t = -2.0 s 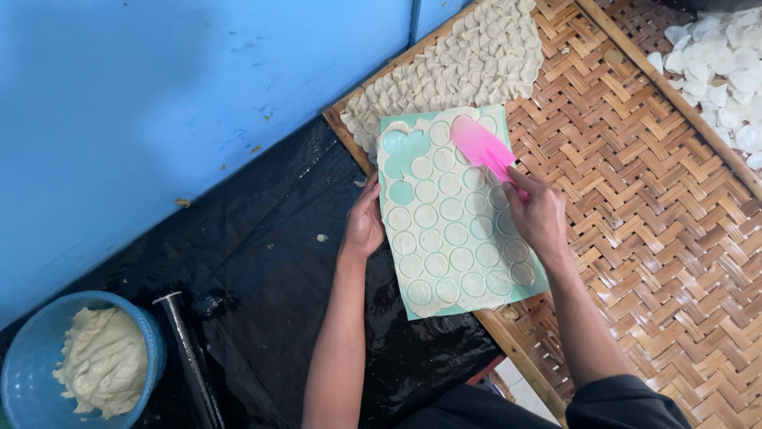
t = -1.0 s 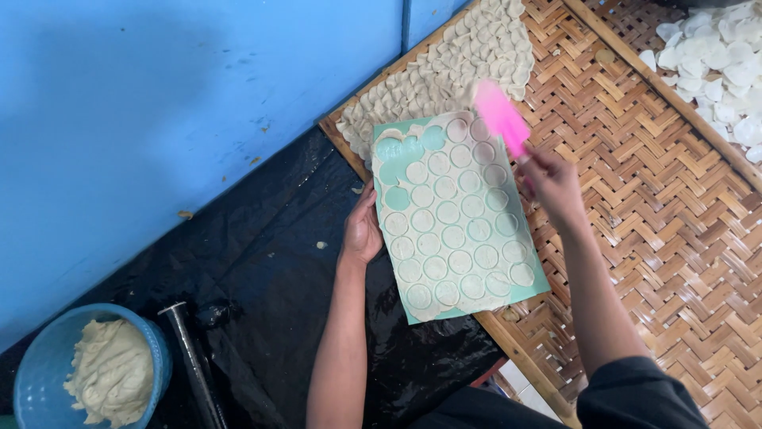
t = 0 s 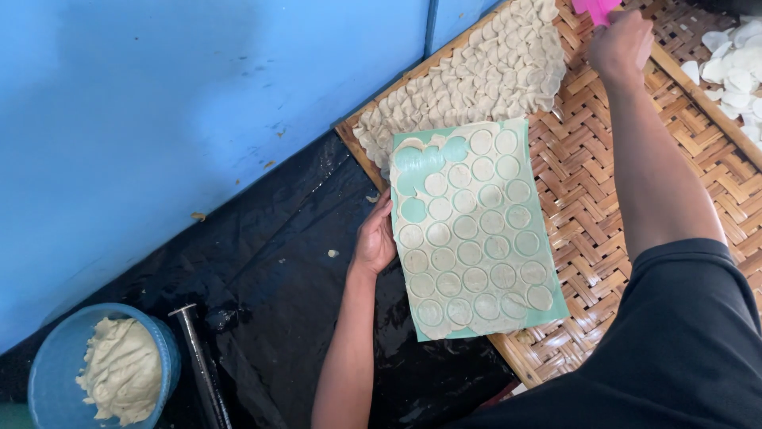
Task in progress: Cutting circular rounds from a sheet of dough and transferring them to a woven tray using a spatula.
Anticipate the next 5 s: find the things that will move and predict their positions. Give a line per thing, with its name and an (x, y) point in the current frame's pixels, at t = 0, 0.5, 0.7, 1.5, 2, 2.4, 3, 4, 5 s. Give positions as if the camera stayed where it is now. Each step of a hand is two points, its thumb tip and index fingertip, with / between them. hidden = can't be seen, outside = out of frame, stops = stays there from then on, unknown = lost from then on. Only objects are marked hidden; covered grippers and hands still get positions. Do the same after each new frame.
pink spatula: (596, 7) (571, 43) (532, 136) (516, 161) (510, 160) (514, 155) (582, 26) (580, 16) (583, 26)
pale dough round: (481, 143) (481, 143) (481, 143) (481, 143) (481, 143) (485, 130) (556, 9) hidden hidden
right hand: (604, 28)/(611, 14) (583, 82)/(584, 63) (549, 177)/(556, 160) (533, 198)/(537, 180) (528, 198)/(532, 183) (533, 195)/(529, 183) (586, 64)/(593, 52) (585, 39)/(583, 35) (593, 58)/(592, 35)

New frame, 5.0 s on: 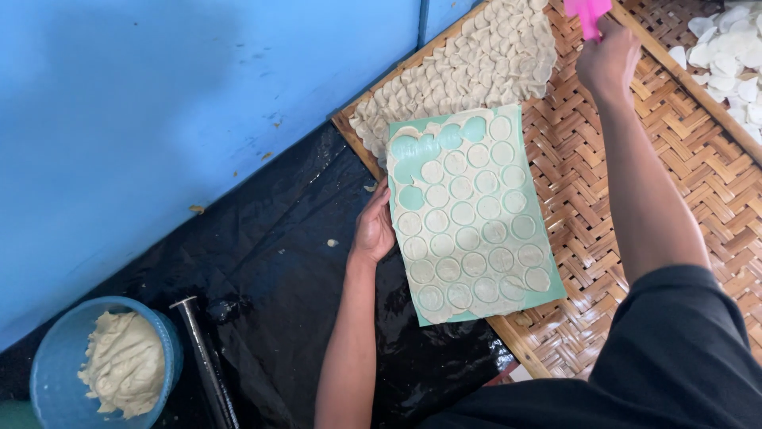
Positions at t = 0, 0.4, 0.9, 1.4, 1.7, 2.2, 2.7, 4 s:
pink spatula: (588, 10) (525, 144) (546, 153) (535, 149) (533, 145) (592, 36) (604, 3) (553, 168)
pale dough round: (500, 127) (500, 127) (500, 127) (500, 127) (507, 121) (569, 7) hidden hidden
right hand: (598, 43)/(597, 19) (546, 183)/(551, 164) (558, 192)/(564, 176) (553, 188)/(557, 172) (555, 188)/(550, 176) (598, 81)/(597, 69) (603, 17)/(608, 7) (568, 209)/(576, 193)

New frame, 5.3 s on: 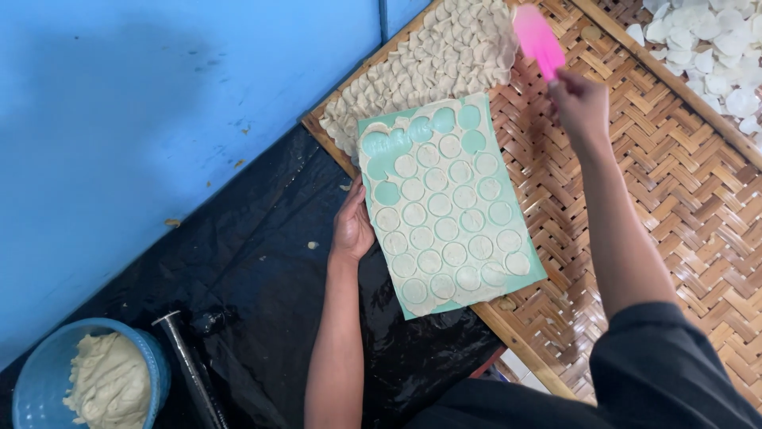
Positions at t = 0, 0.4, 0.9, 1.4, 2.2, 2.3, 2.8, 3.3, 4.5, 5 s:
pink spatula: (542, 43) (540, 6) (546, 8) (497, 132) (489, 157) (486, 158) (521, 83) outside (495, 159) (505, 182)
pale dough round: (450, 145) (450, 145) (450, 145) (450, 145) (450, 145) (451, 146) (494, 58) hidden hidden hidden
right hand: (552, 84)/(554, 70) (541, 28)/(544, 18) (555, 31)/(557, 17) (526, 165)/(530, 149) (516, 190)/(519, 174) (517, 192)/(516, 177) (542, 128)/(539, 112) (549, 19)/(555, 10) (523, 196)/(526, 179) (526, 218)/(529, 200)

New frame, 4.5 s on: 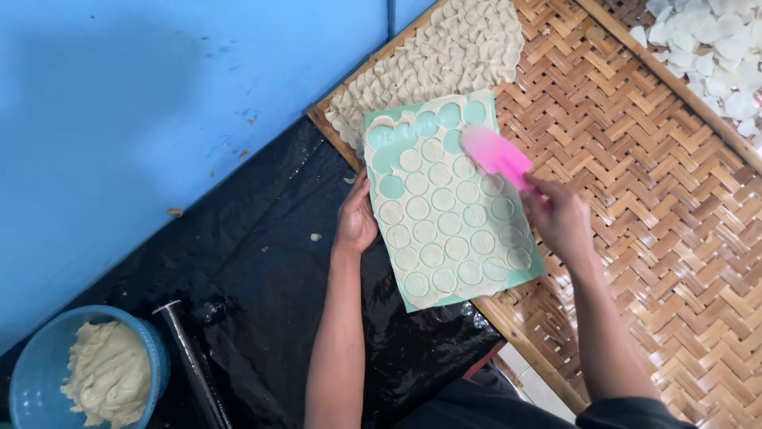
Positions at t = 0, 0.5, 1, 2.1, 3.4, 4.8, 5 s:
pink spatula: (500, 156) (509, 179) (495, 181) (539, 10) (480, 158) (507, 97) (543, 38)
pale dough round: (432, 150) (432, 150) (432, 150) (432, 150) (432, 150) (475, 76) (518, 16)
right hand: (526, 193)/(530, 176) (529, 215)/(532, 197) (524, 218)/(523, 203) (546, 37)/(550, 26) (509, 192)/(509, 175) (532, 141)/(531, 128) (555, 82)/(557, 69)

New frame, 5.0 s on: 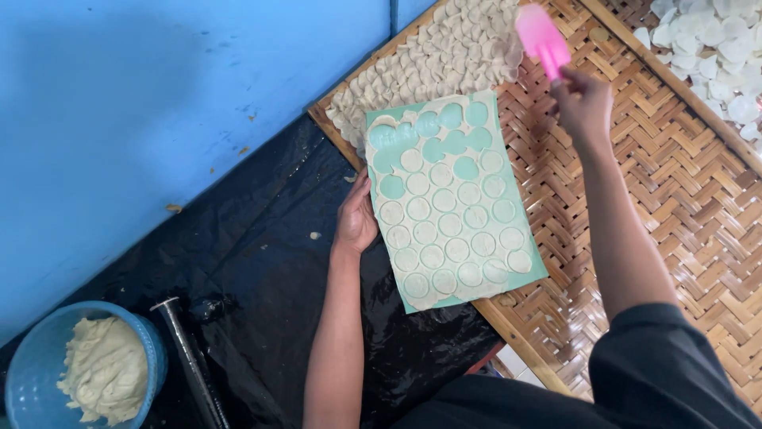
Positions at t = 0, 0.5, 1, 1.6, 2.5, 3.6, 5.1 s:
pink spatula: (544, 40) (556, 12) (567, 11) (534, 166) (522, 177) (564, 16) (485, 176)
right hand: (556, 84)/(558, 70) (556, 28)/(561, 20) (573, 31)/(578, 17) (553, 208)/(559, 189) (546, 217)/(547, 204) (566, 17)/(565, 16) (511, 212)/(511, 194)

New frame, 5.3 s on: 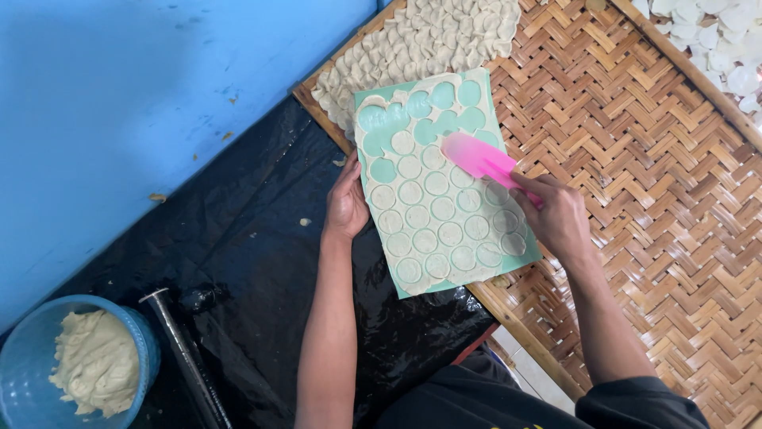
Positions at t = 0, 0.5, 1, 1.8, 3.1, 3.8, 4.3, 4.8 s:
pink spatula: (482, 161) (475, 165) (497, 112) outside (455, 150) (449, 151) (448, 145) outside
pale dough round: (433, 157) (439, 156) (468, 84) hidden hidden hidden hidden hidden
pale dough round: (402, 143) (402, 143) (402, 143) (402, 143) (402, 143) (402, 143) (409, 135) outside
right hand: (513, 192)/(513, 176) (507, 197)/(506, 181) (526, 155)/(521, 141) outside (484, 185)/(484, 168) (479, 183)/(478, 166) (485, 180)/(477, 165) (556, 45)/(560, 31)

